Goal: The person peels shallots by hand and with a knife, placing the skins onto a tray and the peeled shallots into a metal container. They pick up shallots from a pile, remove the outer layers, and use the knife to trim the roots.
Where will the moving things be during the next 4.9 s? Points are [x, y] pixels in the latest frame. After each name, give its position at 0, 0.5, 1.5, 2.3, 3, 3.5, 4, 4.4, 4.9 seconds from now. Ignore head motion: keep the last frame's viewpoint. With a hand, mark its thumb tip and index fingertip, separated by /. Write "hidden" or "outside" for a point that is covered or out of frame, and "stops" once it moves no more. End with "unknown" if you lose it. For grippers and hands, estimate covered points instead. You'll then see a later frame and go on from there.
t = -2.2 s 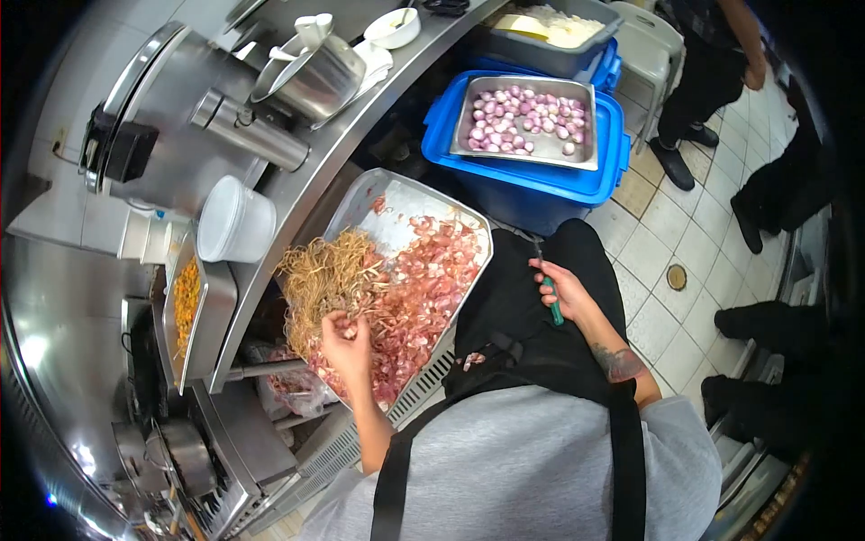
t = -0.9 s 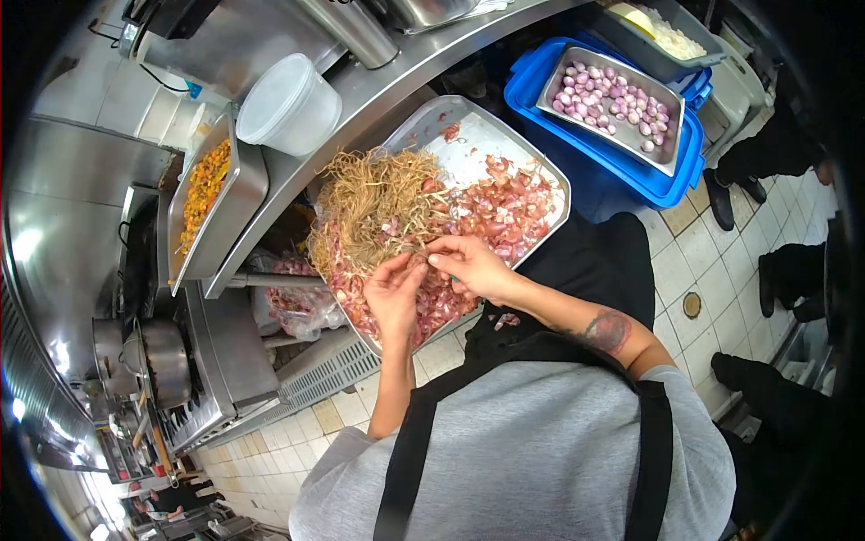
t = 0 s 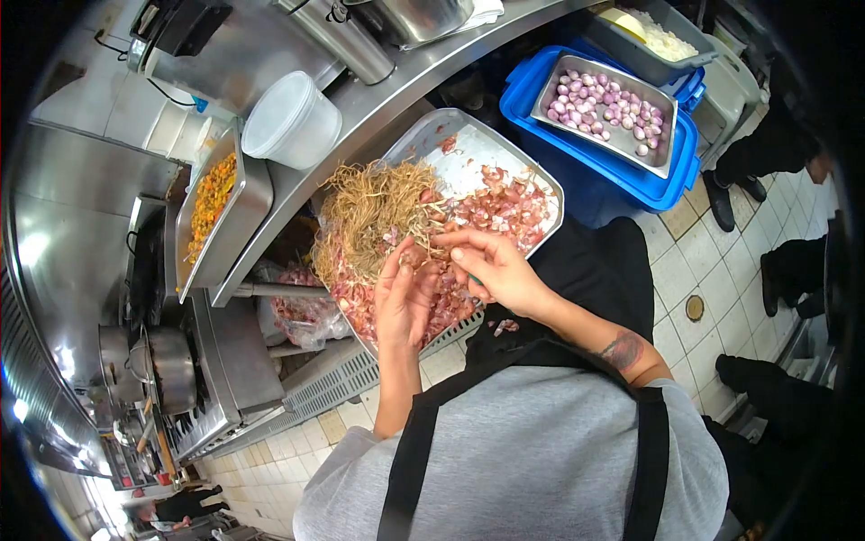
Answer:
green-handled paring knife: [462, 268] [448, 277] [482, 277] [467, 250] [464, 281] [475, 289] [459, 275] [470, 277] [479, 284]
small shallot: [412, 257] [411, 270] [443, 257] [432, 258] [434, 276] [431, 262] [426, 268] [429, 264] [436, 263]
left hand: [412, 264]/[406, 238] [421, 280]/[405, 249] [444, 271]/[436, 239] [427, 265]/[427, 245] [424, 277]/[433, 266] [426, 271]/[425, 254] [426, 271]/[427, 258] [425, 273]/[425, 251] [433, 274]/[428, 250]
right hand: [456, 255]/[438, 244] [449, 285]/[431, 258] [467, 254]/[456, 255] [467, 257]/[461, 239] [460, 275]/[442, 269] [463, 276]/[442, 256] [459, 283]/[447, 255] [462, 279]/[441, 255] [470, 272]/[447, 254]

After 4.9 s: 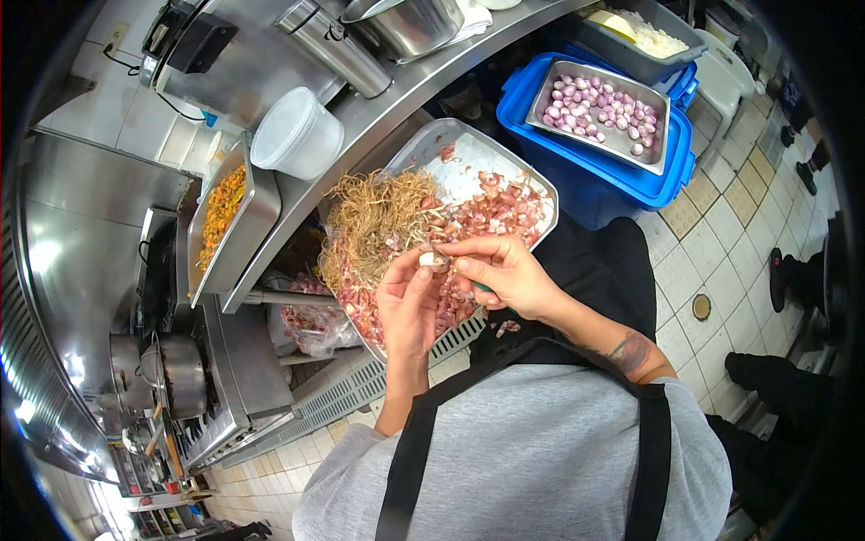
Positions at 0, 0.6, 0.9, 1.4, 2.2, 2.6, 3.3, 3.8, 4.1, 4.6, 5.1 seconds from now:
green-handled paring knife: [470, 277] [452, 269] [476, 282] [457, 272] [458, 273] [478, 281] [474, 275] [480, 278] [481, 273] [481, 271] [475, 263]
left hand: [427, 269]/[422, 248] [436, 280]/[421, 267] [433, 278]/[425, 256] [431, 283]/[421, 258] [432, 280]/[425, 256] [435, 280]/[425, 251] [436, 269]/[426, 246] [432, 271]/[427, 249] [435, 267]/[428, 239] stops
right hand: [460, 267]/[439, 251] [456, 279]/[440, 260] [464, 272]/[445, 258] [465, 275]/[442, 261] [464, 278]/[442, 265] [465, 268]/[446, 259] [464, 269]/[446, 253] [467, 261]/[448, 253] [468, 256]/[450, 249] [469, 255]/[454, 246] [467, 260]/[451, 235]

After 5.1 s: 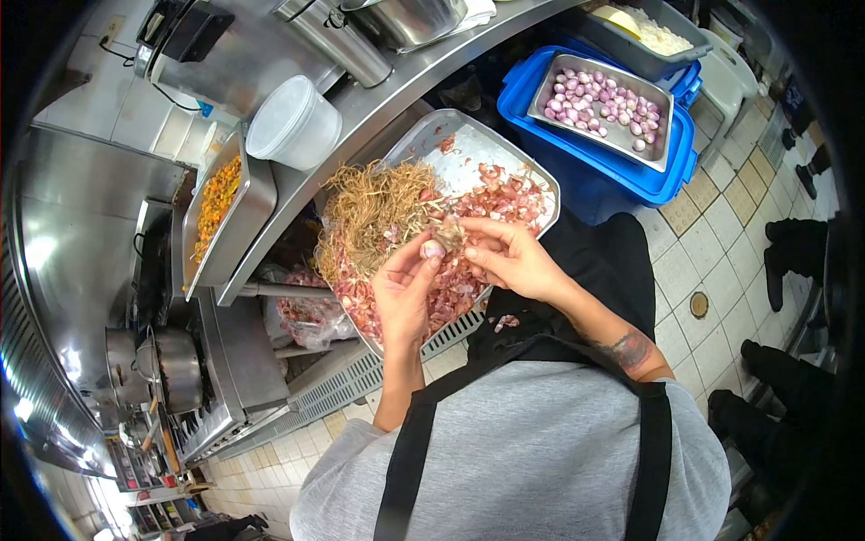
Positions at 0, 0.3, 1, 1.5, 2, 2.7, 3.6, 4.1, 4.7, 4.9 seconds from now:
green-handled paring knife: [476, 257] [462, 263] [489, 267] [489, 269] [469, 261] [477, 260] [469, 265] [460, 274] stops
small shallot: [431, 250] [431, 261] [435, 252] [435, 252] [430, 252] [435, 257] [420, 253] [413, 263] [419, 265] [423, 266]
left hand: [438, 258]/[428, 232] [441, 268]/[430, 238] [440, 263]/[431, 235] [432, 257]/[430, 239] [414, 250]/[424, 240] [418, 255]/[426, 249] [405, 254]/[409, 250] [399, 269]/[403, 268] [415, 272]/[407, 268] [420, 274]/[411, 268]
right hand: [468, 255]/[452, 229] [464, 269]/[443, 239] [473, 250]/[451, 235] [472, 254]/[449, 239] [463, 273]/[444, 234] [467, 258]/[451, 248] [463, 277]/[444, 242] [456, 287]/[439, 256] stops

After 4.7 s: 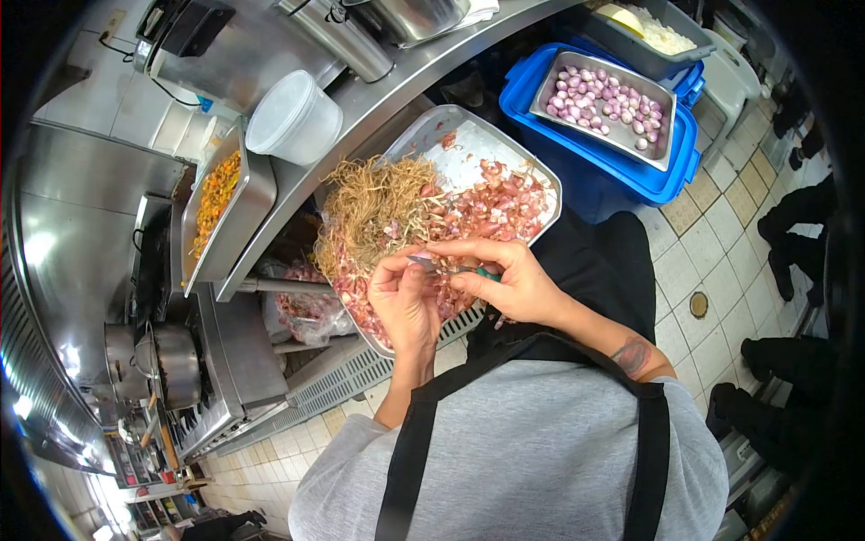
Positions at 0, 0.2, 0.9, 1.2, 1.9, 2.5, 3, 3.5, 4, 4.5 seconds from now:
green-handled paring knife: [462, 269] [459, 270] [460, 267] [459, 267] [479, 270] [475, 245] [473, 246] [469, 250] [469, 258] [495, 273]
small shallot: [420, 261] [424, 263] [425, 256] [428, 260] [434, 252] [431, 243] [437, 245] [433, 244] [432, 246] [437, 250]
left hand: [416, 269]/[408, 265] [421, 271]/[411, 265] [420, 264]/[414, 242] [424, 266]/[417, 248] [438, 262]/[424, 235] [428, 253]/[420, 227] [428, 258]/[424, 230] [426, 255]/[421, 235] [430, 258]/[420, 240] [433, 260]/[427, 235]
right hand: [456, 284]/[436, 249] [458, 278]/[437, 250] [457, 274]/[438, 246] [460, 270]/[443, 249] [464, 260]/[447, 248] [470, 248]/[456, 222] [469, 252]/[451, 226] [464, 257]/[447, 227] [468, 265]/[447, 235] [474, 260]/[451, 248]

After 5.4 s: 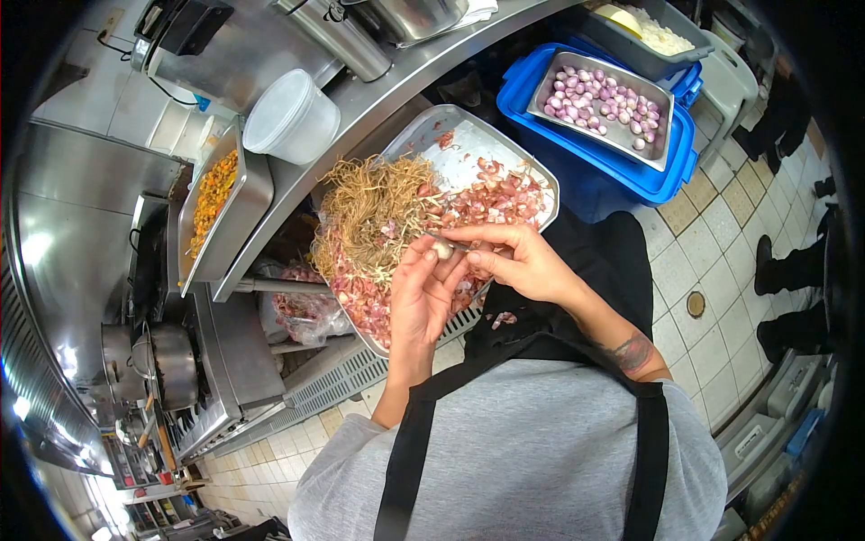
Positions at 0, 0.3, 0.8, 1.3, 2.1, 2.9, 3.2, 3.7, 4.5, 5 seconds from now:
green-handled paring knife: [472, 250] [477, 249] [478, 252] [474, 255] [468, 255] [505, 214] [528, 221] [530, 230] [534, 242] [529, 243]
small shallot: [441, 249] [442, 249] [448, 255] [441, 253] [435, 255] [452, 227] [511, 107] hidden hidden hidden
left hand: [431, 253]/[433, 235] [438, 250]/[436, 232] [444, 253]/[449, 242] [438, 252]/[436, 240] [435, 255]/[438, 248] [443, 222]/[450, 209] [498, 88]/[510, 95] [485, 53]/[503, 55] [425, 209]/[427, 193] [416, 222]/[403, 200]
right hand: [475, 261]/[450, 234] [474, 254]/[451, 231] [473, 254]/[452, 235] [472, 262]/[450, 234] [468, 266]/[450, 240] [498, 212]/[483, 186] [515, 200]/[504, 193] [512, 208]/[505, 197] [509, 218]/[511, 197] [501, 209]/[506, 198]

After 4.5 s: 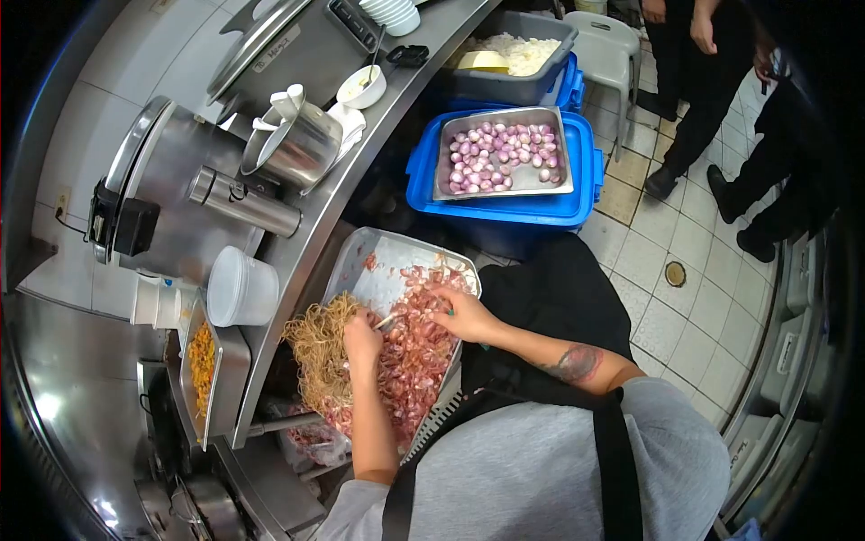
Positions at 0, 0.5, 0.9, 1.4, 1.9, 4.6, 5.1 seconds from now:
green-handled paring knife: [466, 326] [462, 329] [455, 345] [404, 373] [413, 375] hidden hidden
small shallot: hidden [348, 339] [351, 386] [366, 376] [376, 375] hidden hidden
left hand: [374, 330]/[370, 315] [365, 347]/[348, 333] [366, 383]/[351, 376] [369, 382]/[363, 374] [380, 377]/[370, 378] unknown
right hand: [436, 317]/[433, 296] [425, 313]/[430, 298] [421, 318]/[419, 327] [384, 373]/[375, 364] [383, 371]/[381, 369] unknown

